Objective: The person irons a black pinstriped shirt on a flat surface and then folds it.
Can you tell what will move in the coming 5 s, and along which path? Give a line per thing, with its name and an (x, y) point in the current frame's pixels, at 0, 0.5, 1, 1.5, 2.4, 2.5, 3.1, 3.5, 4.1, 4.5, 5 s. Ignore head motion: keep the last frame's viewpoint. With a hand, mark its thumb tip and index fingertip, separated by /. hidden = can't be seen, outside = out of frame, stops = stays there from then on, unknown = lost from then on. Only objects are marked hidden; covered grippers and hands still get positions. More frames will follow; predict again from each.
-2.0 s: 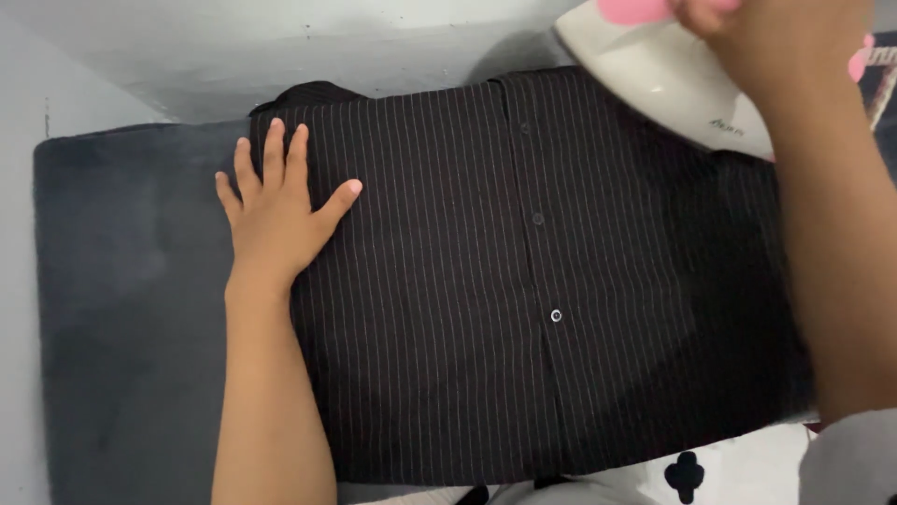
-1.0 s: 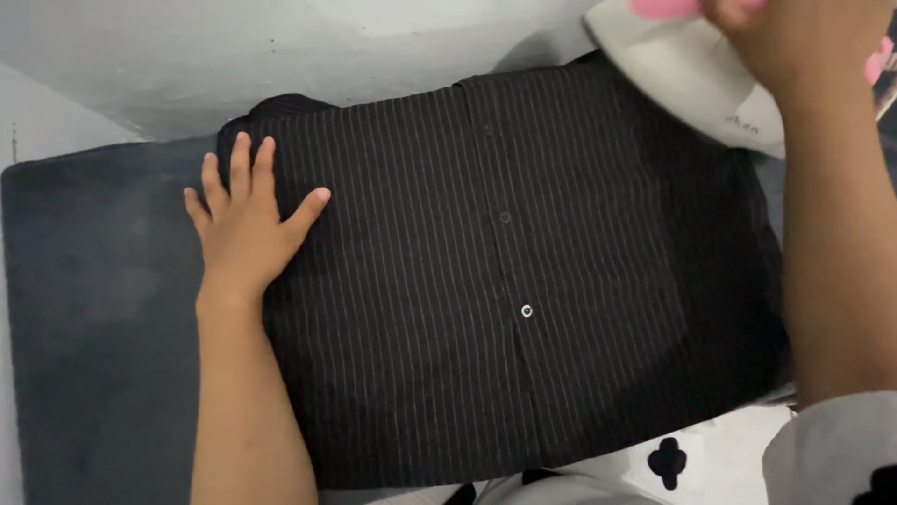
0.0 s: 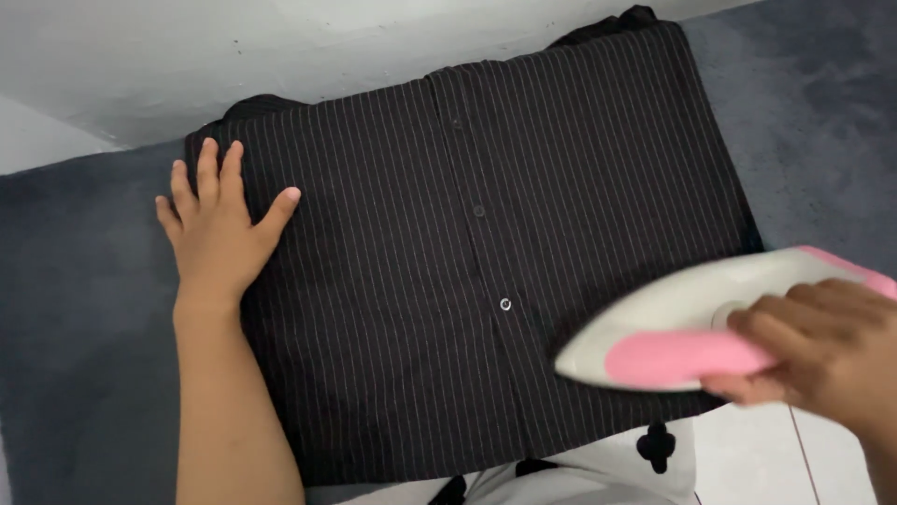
white and pink iron: (729, 323) (696, 273) (628, 90) (588, 156) (685, 362) (714, 343) (798, 270) (681, 354) (655, 262) (590, 123) (681, 67)
right hand: (699, 364)/(740, 318) (673, 312)/(710, 260) (603, 64)/(646, 34) (563, 94)/(616, 108) (702, 371)/(731, 323) (739, 345)/(773, 310) (830, 223)/(866, 216) (697, 365)/(747, 336) (631, 268)/(683, 227) (563, 66)/(613, 63) outside

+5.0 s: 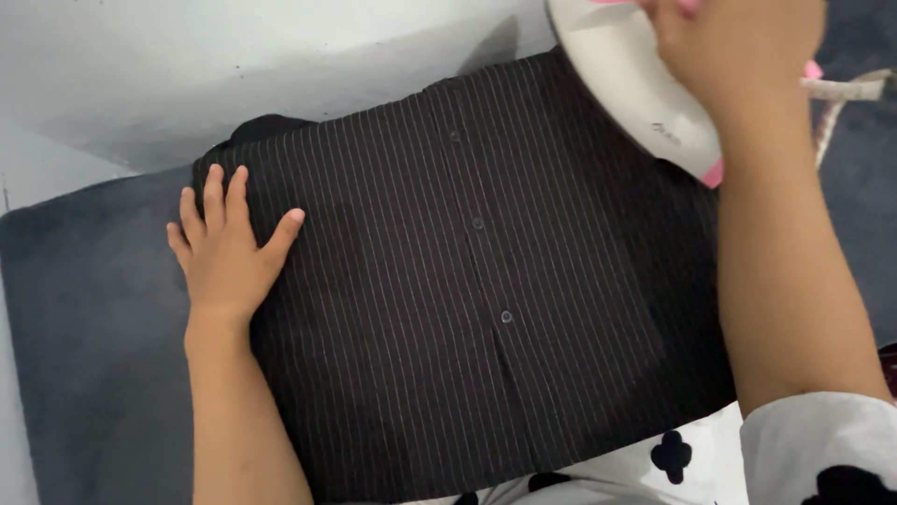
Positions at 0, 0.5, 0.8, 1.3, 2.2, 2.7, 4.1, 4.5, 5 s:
white and pink iron: (666, 77) (686, 75) (740, 42) (841, 54) (788, 78) stops
black pinstriped shirt: (488, 274) (488, 274) (488, 274) (488, 274) (491, 296) (489, 243) (431, 73) outside (490, 279)
left hand: (298, 216)/(235, 169) (372, 230)/(338, 176) (603, 324)/(601, 261) (692, 330)/(696, 262) (278, 425)/(222, 410) (137, 315)/(159, 298) (81, 87)/(114, 70) outside outside/(40, 388)
right hand: outside/(695, 7) (739, 14)/(777, 1) outside outside (710, 301)/(747, 264) (816, 146)/(792, 145) outside unknown

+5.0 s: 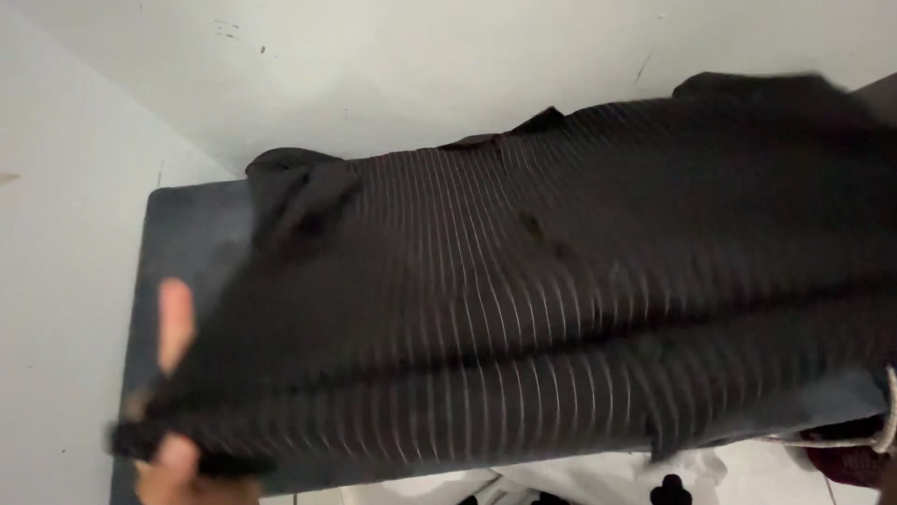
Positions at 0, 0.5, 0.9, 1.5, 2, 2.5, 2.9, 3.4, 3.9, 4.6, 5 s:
black pinstriped shirt: (526, 281) (545, 361) (543, 404) (538, 415) (545, 476) (545, 476) (545, 476) (543, 397) (549, 391) (537, 404) (537, 404)
left hand: (170, 431)/(167, 307) outside outside outside outside outside/(388, 496) (376, 428)/(373, 386) (361, 231)/(349, 214) (341, 222)/(325, 217) (459, 247)/(430, 204) (348, 326)/(346, 291)

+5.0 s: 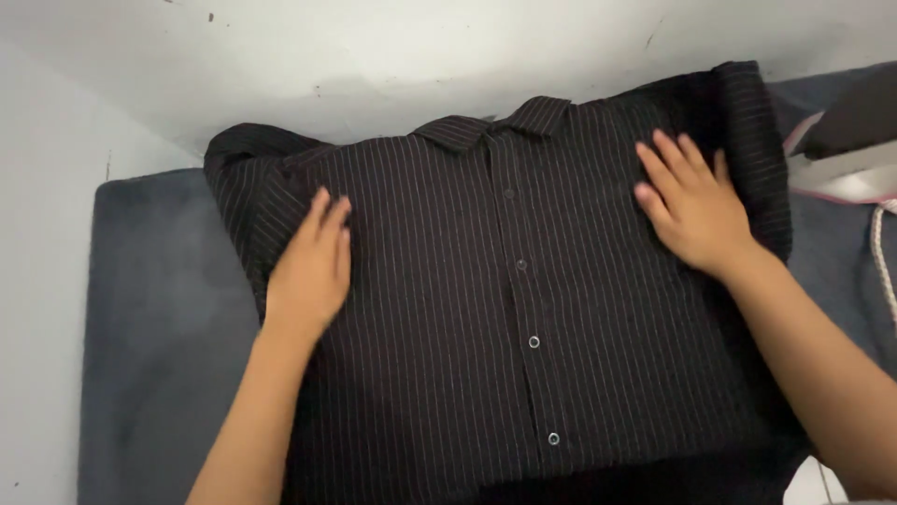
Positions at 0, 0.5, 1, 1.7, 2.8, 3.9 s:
black pinstriped shirt: (528, 316) (533, 322) (530, 325) (530, 328) (507, 263) (511, 277)
left hand: (347, 236)/(344, 202) (320, 437)/(277, 428) (295, 457)/(283, 461) (289, 486)/(280, 494) (145, 135)/(170, 113) (261, 136)/(233, 134)
right hand: (642, 194)/(643, 149) (768, 371)/(827, 366) (826, 394)/(851, 407) (837, 414)/(852, 427) (849, 43)/(823, 32) (701, 82)/(725, 100)

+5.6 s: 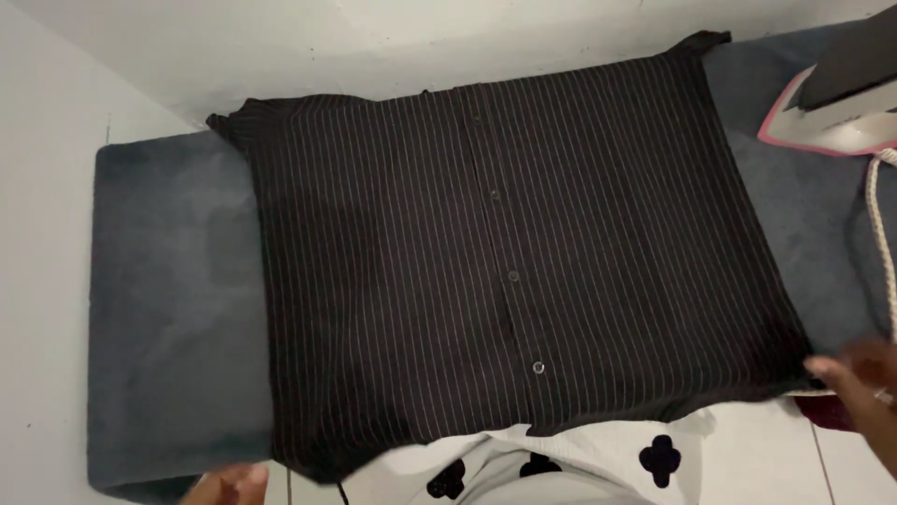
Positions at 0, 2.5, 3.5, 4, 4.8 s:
right hand: (796, 369)/(827, 372) (775, 365)/(796, 352) (631, 329)/(628, 269) (537, 151)/(521, 112) (788, 208)/(778, 208)

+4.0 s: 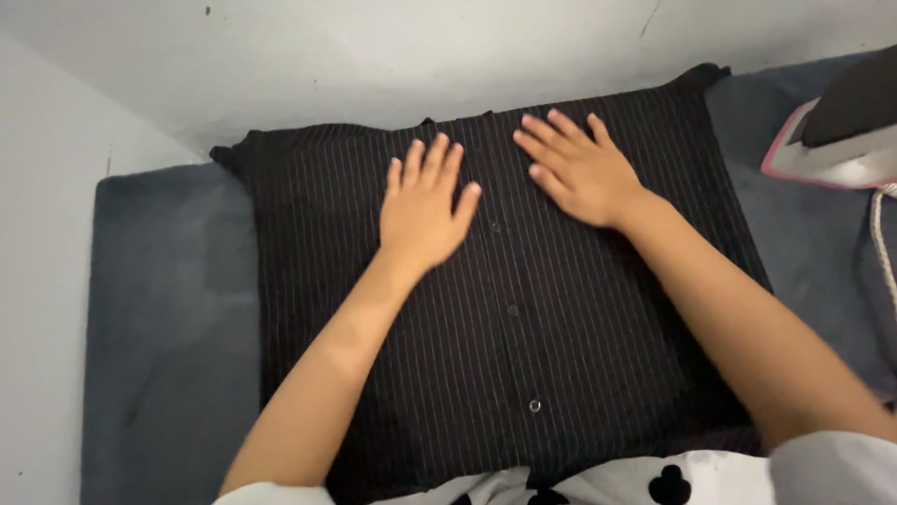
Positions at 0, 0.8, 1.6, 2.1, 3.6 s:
white and pink iron: (841, 129) (841, 129) outside (710, 131) (633, 91)
left hand: (477, 190)/(454, 146) (348, 163)/(344, 100) (523, 166)/(502, 126) (513, 161)/(487, 115) (486, 145)/(477, 114)
right hand: (535, 177)/(519, 137) (793, 236)/(783, 235) outside (738, 112)/(756, 110) (658, 62)/(675, 57)

